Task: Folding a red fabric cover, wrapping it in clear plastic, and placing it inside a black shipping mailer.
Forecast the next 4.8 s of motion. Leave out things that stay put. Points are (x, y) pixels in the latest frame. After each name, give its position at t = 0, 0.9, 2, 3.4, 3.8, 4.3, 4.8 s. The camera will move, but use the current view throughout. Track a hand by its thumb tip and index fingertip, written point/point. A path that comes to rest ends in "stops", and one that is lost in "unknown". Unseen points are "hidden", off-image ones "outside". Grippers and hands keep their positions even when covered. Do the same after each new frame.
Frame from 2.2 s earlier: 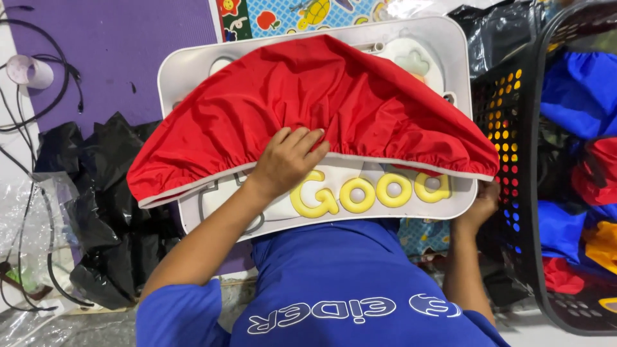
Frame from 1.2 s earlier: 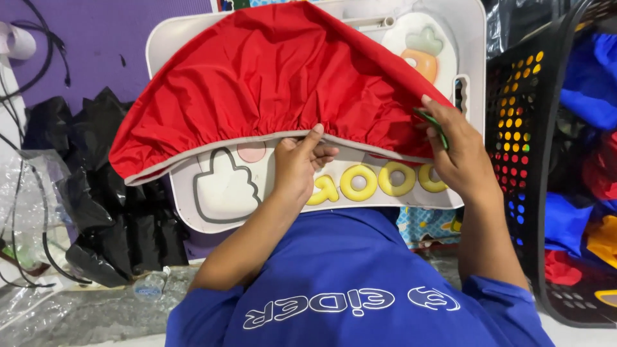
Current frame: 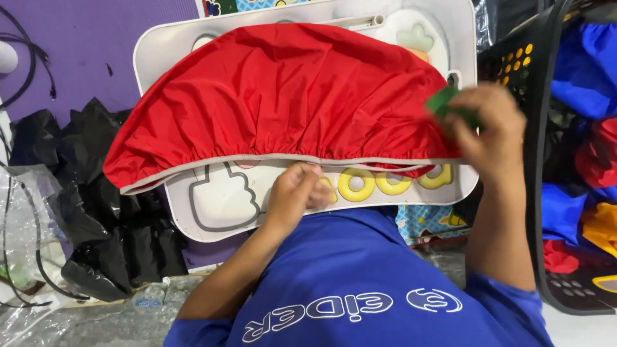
red fabric cover: (284, 98) (289, 99) (294, 100) (321, 100) (314, 102) (304, 112) (306, 111)
green sponge: (449, 106) (318, 95) outside (144, 119) (335, 20) (419, 61) (501, 108)
left hand: (317, 171)/(321, 179) (363, 177)/(365, 136) (285, 164)/(271, 118) (255, 184)/(241, 154) (282, 171)/(275, 127) (326, 159)/(326, 117) (336, 166)/(339, 123)
right hand: (454, 118)/(451, 108) (340, 81)/(331, 82) (286, 13)/(262, 7) (160, 111)/(158, 120) (354, 34)/(344, 28) (417, 69)/(433, 84) (502, 124)/(504, 124)

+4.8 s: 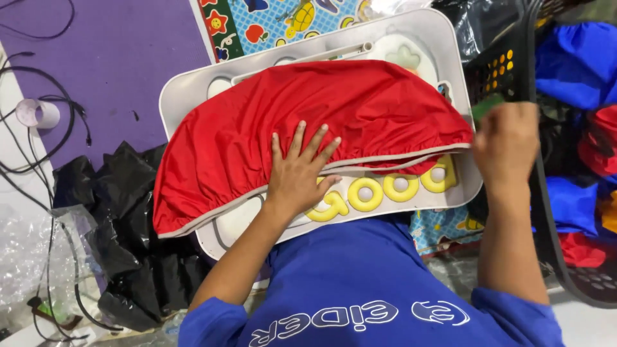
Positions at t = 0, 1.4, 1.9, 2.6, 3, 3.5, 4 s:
red fabric cover: (308, 130) (383, 111) (341, 126) (339, 135) (338, 136) (348, 129) (359, 117)
green sponge: (488, 108) hidden (275, 195) (438, 132) (429, 139) (426, 122) (439, 75)
left hand: (341, 177)/(339, 138) (251, 199)/(238, 181) (251, 188)/(261, 180) (260, 205)/(249, 185) (322, 84)/(315, 74) (366, 36)/(346, 48) (347, 20)/(355, 7)
right hand: (492, 122)/(493, 121) (571, 125)/(558, 149) (277, 201)/(277, 201) (437, 141)/(423, 137) (402, 165)/(421, 129) (413, 139)/(417, 125) (433, 92)/(431, 79)

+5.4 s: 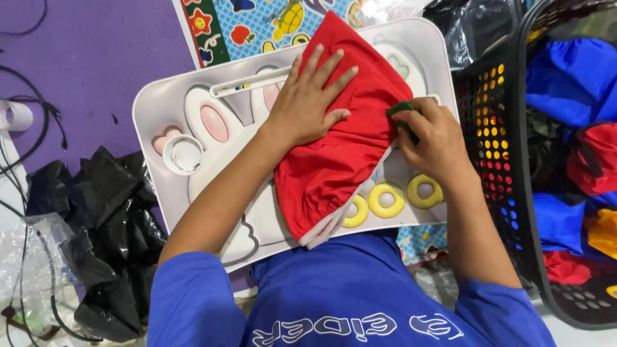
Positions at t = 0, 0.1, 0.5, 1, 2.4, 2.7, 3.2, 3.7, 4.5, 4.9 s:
red fabric cover: (337, 130) (335, 135) (330, 140) (325, 149) (312, 146) (308, 148) (303, 148) (290, 145) (306, 132) (309, 127)
green sponge: (402, 114) (398, 124) (408, 119) (337, 108) (425, 136) (425, 170) (427, 177) stops
left hand: (351, 113)/(356, 67) (359, 123)/(363, 77) (369, 189)/(379, 140) (349, 216)/(372, 181) (216, 201)/(199, 191) (229, 217)/(224, 208) (230, 222)/(214, 194) (254, 237)/(249, 199) (275, 162)/(271, 155) (284, 168)/(277, 149)
right hand: (404, 125)/(396, 114) (398, 136)/(391, 125) (405, 124)/(401, 105) (340, 109)/(337, 99) (426, 136)/(434, 112) (426, 174)/(439, 153) (261, 265)/(241, 232) (280, 238)/(280, 226) (315, 181)/(309, 176) (293, 209)/(309, 174)

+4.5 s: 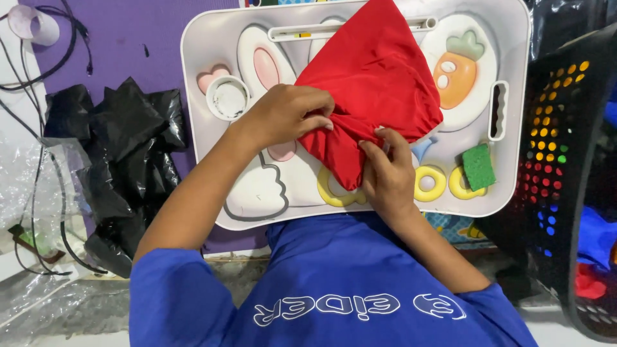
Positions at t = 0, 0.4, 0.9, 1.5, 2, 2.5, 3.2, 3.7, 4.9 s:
red fabric cover: (371, 96) (374, 92) (361, 93) (330, 109) (339, 99) (348, 90) (355, 89) (368, 104) (382, 112)
left hand: (330, 123)/(328, 115) (339, 131)/(333, 110) (317, 137)/(311, 131) (296, 99)/(295, 94) (311, 69)/(308, 62) (316, 50)/(329, 51) (380, 166)/(392, 131) (371, 182)/(397, 154) (343, 170)/(369, 144)
right hand: (368, 150)/(364, 144) (337, 175)/(361, 142) (352, 181)/(351, 150) (379, 136)/(398, 110) (389, 125)/(401, 119) (383, 131)/(396, 112) (411, 119)/(413, 92) (384, 62)/(387, 14) (376, 190)/(378, 145)

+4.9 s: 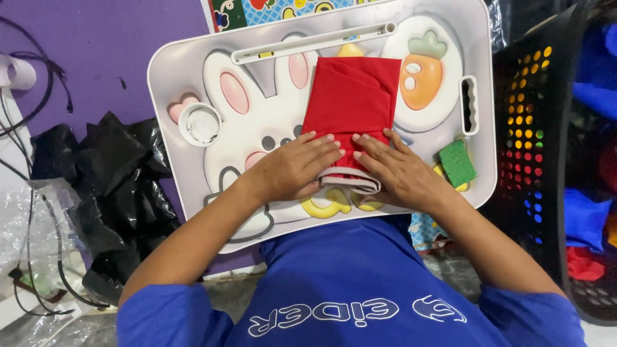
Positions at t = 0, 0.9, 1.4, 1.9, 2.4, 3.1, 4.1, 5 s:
red fabric cover: (353, 120) (354, 102) (354, 102) (353, 99) (335, 118) (329, 118) stops
left hand: (323, 181)/(343, 153) (329, 91)/(321, 97) (333, 95)/(315, 90) (331, 126)/(339, 83) (297, 95)/(293, 115) (349, 146)/(340, 94) (357, 127)/(341, 83) (360, 117)/(344, 77)
right hand: (358, 197)/(352, 154) (382, 96)/(387, 100) (346, 151)/(346, 102) (355, 146)/(351, 95) (360, 95)/(366, 92) (355, 104)/(366, 73) (398, 32)/(386, 8) outside

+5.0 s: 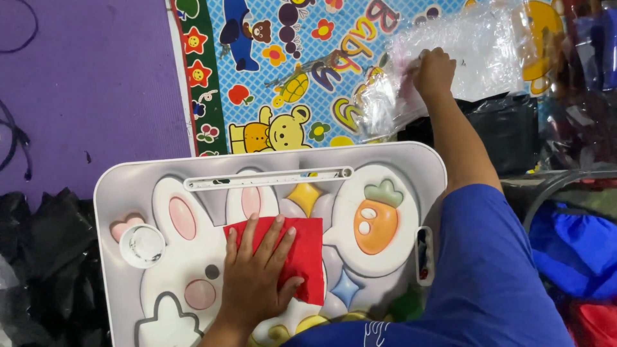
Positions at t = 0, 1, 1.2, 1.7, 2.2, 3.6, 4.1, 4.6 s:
red fabric cover: (280, 258) (280, 258) (280, 258) (274, 248) (272, 272) (339, 329) (335, 306) (335, 302)
clear plastic bag: hidden outside (437, 9) outside outside outside outside outside
left hand: (304, 275)/(292, 230) (297, 279)/(278, 244) (271, 289)/(276, 255) (272, 304)/(268, 277) outside outside/(241, 331) outside/(254, 309) (199, 309)/(192, 308)
right hand: (421, 69)/(423, 61) outside outside (216, 316)/(215, 318) (216, 346)/(202, 329) outside/(369, 335) outside/(321, 346) outside/(332, 319)

